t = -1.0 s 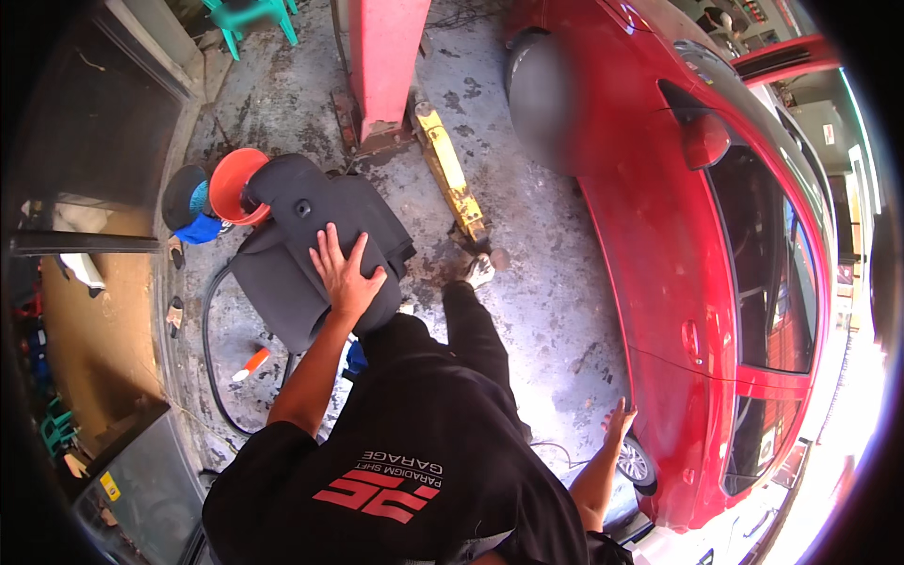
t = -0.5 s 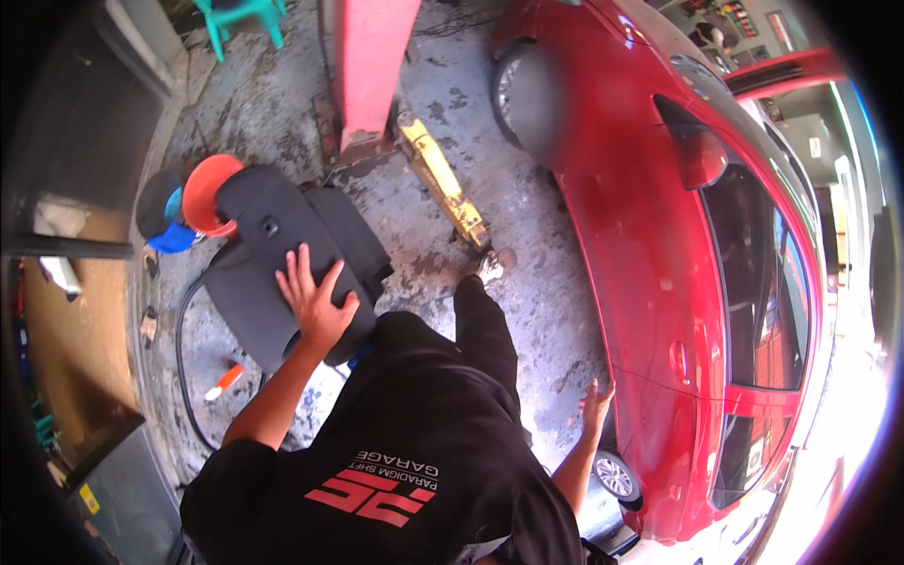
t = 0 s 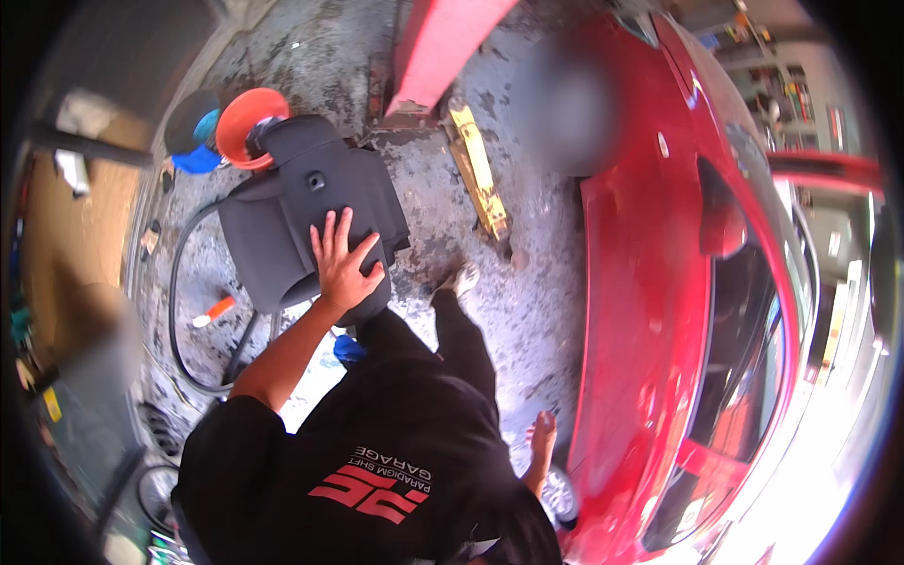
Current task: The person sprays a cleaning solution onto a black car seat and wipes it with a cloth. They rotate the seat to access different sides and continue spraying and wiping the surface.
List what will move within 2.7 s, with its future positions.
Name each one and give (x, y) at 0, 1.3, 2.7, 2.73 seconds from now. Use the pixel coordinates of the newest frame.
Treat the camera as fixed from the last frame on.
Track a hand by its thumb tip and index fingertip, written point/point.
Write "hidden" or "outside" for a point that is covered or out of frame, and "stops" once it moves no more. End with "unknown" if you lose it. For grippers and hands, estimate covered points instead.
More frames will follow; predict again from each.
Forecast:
black car seat: (314, 222) (348, 216) (440, 208) (436, 206)
left hand: (375, 263)/(377, 237) (240, 248)/(256, 246) (305, 230)/(318, 229) (302, 230)/(315, 230)
right hand: (540, 412)/(546, 411) (498, 229)/(511, 228) (618, 241)/(628, 245) (617, 240)/(627, 243)

